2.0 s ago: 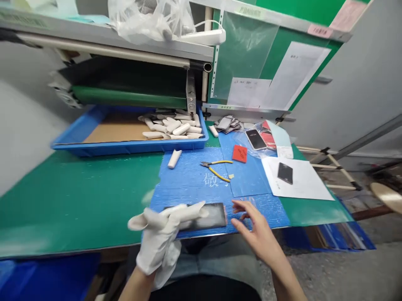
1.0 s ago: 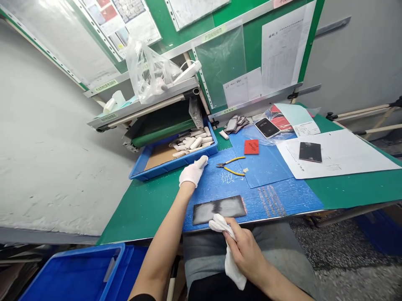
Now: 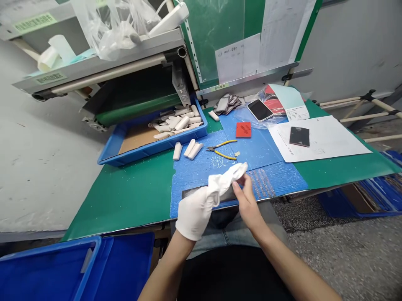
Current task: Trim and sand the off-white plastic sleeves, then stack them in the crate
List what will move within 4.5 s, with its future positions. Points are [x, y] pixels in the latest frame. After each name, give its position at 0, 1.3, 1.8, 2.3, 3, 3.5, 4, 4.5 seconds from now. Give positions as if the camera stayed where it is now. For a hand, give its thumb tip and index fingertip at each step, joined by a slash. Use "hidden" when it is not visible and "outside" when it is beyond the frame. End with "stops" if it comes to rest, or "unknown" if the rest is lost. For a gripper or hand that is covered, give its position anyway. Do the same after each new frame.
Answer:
yellow-handled cutting pliers: [221, 150] [221, 150] [221, 150] [221, 150] [217, 149] [220, 146] [213, 140] [213, 149]
left hand: [213, 190]/[213, 201] [217, 220]/[213, 230] [212, 222]/[208, 226] [239, 220]/[229, 231] [184, 122]/[171, 115] [188, 124]/[184, 120] [199, 146]/[195, 141] [195, 148]/[195, 141]

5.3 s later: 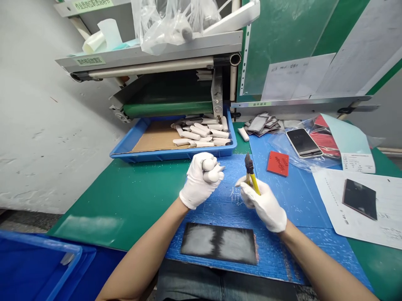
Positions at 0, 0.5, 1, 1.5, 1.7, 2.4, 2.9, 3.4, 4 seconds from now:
yellow-handled cutting pliers: [251, 174] [270, 171] [266, 170] [262, 170] [259, 170] [258, 168] [250, 173] [255, 169] [255, 169]
off-white plastic sleeve: [224, 170] [229, 171] [228, 188] [229, 188] [228, 187] [230, 182] [225, 184] [227, 181] [230, 184]
off-white plastic sleeve: [227, 181] [236, 182] [240, 191] [239, 188] [238, 188] [241, 185] [236, 187] [238, 180] [241, 184]
right hand: [239, 183]/[238, 189] [245, 181]/[252, 180] [242, 181]/[252, 178] [242, 180]/[249, 178] [242, 183]/[248, 179] [244, 186]/[247, 180] [238, 191]/[241, 183] [241, 184]/[245, 179] [240, 186]/[246, 181]

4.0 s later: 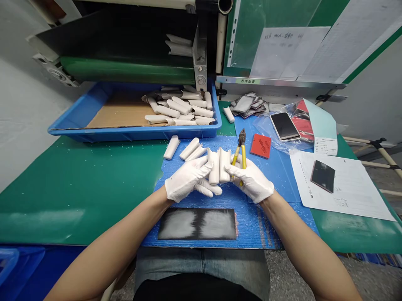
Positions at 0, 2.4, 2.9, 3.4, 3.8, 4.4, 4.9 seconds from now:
yellow-handled cutting pliers: [241, 150] [251, 163] [241, 150] [239, 148] [238, 148] [248, 142] [229, 155]
off-white plastic sleeve: [214, 166] hidden [182, 139] [179, 149] [180, 149] [180, 149] hidden
off-white plastic sleeve: [225, 166] [235, 171] [229, 160] [213, 163] stops
handful of off-white plastic sleeves: hidden hidden hidden hidden hidden [162, 114] [196, 142]
right hand: [224, 168]/[230, 163] [223, 178]/[228, 164] [225, 160]/[232, 160] [226, 156]/[230, 155] [230, 156]/[230, 153] [238, 152]/[238, 148] [236, 162]/[231, 141]

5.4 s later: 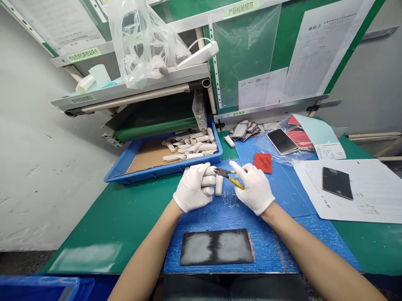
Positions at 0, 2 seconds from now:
yellow-handled cutting pliers: [229, 176] [223, 190]
left hand: [206, 187]/[209, 164] [210, 180]/[200, 158]
right hand: [238, 180]/[230, 163] [230, 192]/[220, 177]

